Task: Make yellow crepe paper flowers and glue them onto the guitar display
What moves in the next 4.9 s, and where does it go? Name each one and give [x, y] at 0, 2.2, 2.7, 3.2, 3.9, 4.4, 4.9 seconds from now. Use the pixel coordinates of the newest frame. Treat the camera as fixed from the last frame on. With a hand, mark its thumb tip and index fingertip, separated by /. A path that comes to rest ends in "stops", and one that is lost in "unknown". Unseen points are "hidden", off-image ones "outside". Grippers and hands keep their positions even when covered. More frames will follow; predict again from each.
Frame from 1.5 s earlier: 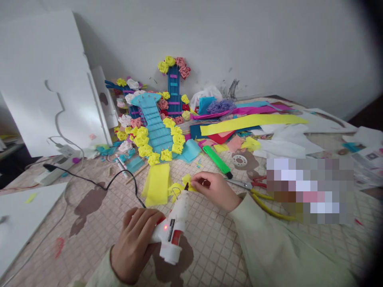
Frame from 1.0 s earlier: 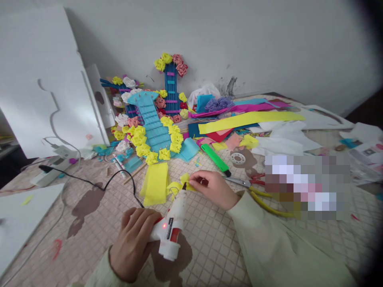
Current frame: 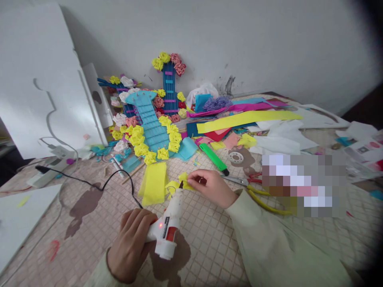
white hot glue gun: [169, 222] [81, 185] stops
yellow crepe paper flower: [181, 181] [181, 183] [180, 181] [178, 185] [179, 189] [179, 189] [177, 184]
left hand: [158, 236]/[159, 225] [43, 212]/[38, 203] [189, 183]/[182, 180] [186, 192]/[182, 186] [186, 194]/[183, 188] [186, 192]/[183, 187] [180, 189]/[180, 177]
right hand: [189, 181]/[187, 183] [190, 180]/[188, 181] [191, 179]/[190, 180] [189, 186]/[187, 185] [189, 190]/[190, 188] [189, 189]/[189, 188] [196, 180]/[197, 179]

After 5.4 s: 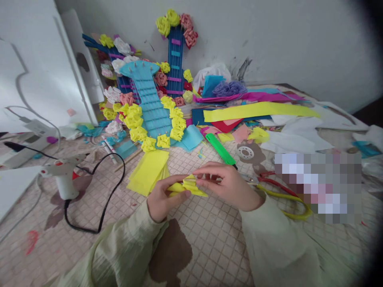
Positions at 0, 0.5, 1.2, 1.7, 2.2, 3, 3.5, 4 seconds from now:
yellow crepe paper flower: [189, 186] [187, 193] [188, 190] [189, 192] [189, 190] [188, 187] [189, 190] [189, 191]
thin wooden stick: [208, 179] [205, 187] [206, 183] [205, 184] [206, 184] [206, 182] [201, 181] [199, 182]
left hand: [191, 192]/[192, 180] [187, 180]/[190, 185] [190, 189]/[192, 184] [188, 185]/[192, 183] [188, 183]/[189, 186] [185, 180]/[186, 177] [188, 183]/[189, 182] [190, 185]/[190, 183]
right hand: [198, 181]/[191, 176] [195, 184]/[185, 185] [193, 182]/[190, 183] [193, 184]/[190, 182] [193, 182]/[188, 183] [195, 181]/[194, 189] [194, 183]/[190, 185] [195, 183]/[192, 185]

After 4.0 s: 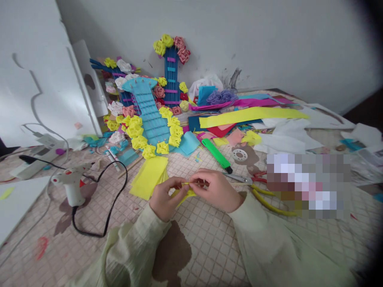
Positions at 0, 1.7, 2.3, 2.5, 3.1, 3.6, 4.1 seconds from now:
white hot glue gun: [71, 179] hidden [162, 224] [163, 224] [167, 225] [169, 225] [162, 223]

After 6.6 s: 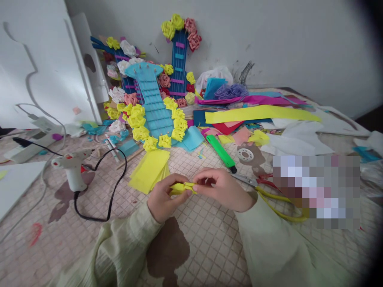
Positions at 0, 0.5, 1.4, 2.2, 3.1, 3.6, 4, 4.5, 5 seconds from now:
yellow crepe paper flower: [184, 188] [184, 188] [183, 185] [191, 188] [186, 194] [184, 191] [186, 192] [186, 196] [184, 193]
left hand: [191, 191]/[189, 186] [191, 193]/[191, 186] [188, 190]/[187, 181] [193, 198]/[191, 181] [189, 196]/[186, 184] [189, 198]/[187, 182] [188, 201]/[189, 187] [190, 205]/[187, 193] [188, 201]/[189, 187]
right hand: [194, 188]/[192, 187] [195, 190]/[193, 188] [195, 186]/[194, 182] [194, 188]/[191, 182] [193, 195]/[194, 188] stops

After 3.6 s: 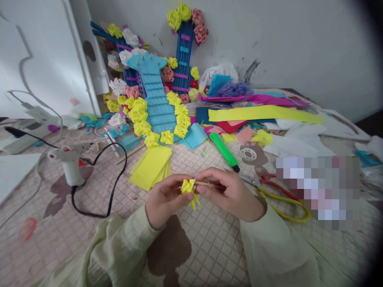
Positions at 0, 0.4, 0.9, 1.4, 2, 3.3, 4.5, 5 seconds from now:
yellow crepe paper flower: [189, 189] [191, 190] [191, 195] [190, 191] [188, 191] [193, 199] [189, 194] [189, 194]
left hand: [193, 196]/[192, 180] [192, 199]/[194, 185] [194, 204]/[193, 191] [193, 199]/[195, 185] [191, 200]/[193, 185] [192, 193]/[189, 194] [188, 190]/[189, 185] [188, 188]/[187, 181]

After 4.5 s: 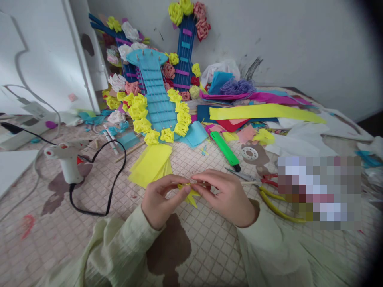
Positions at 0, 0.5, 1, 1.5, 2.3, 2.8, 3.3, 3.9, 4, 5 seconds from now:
left hand: [189, 189]/[190, 184] [189, 187]/[188, 180] [187, 193]/[190, 183] [189, 193]/[191, 180] [191, 195]/[190, 178] [189, 190]/[193, 179] [186, 188]/[190, 177] [186, 189]/[190, 178] [186, 189]/[190, 178] [188, 187]/[190, 174]
right hand: [195, 186]/[191, 183] [194, 186]/[191, 183] [192, 187]/[192, 183] [195, 184]/[192, 180] [192, 186]/[190, 179] [193, 187]/[192, 180] [191, 188]/[189, 183] [190, 188]/[191, 187] [190, 188]/[191, 187] [193, 187]/[191, 192]

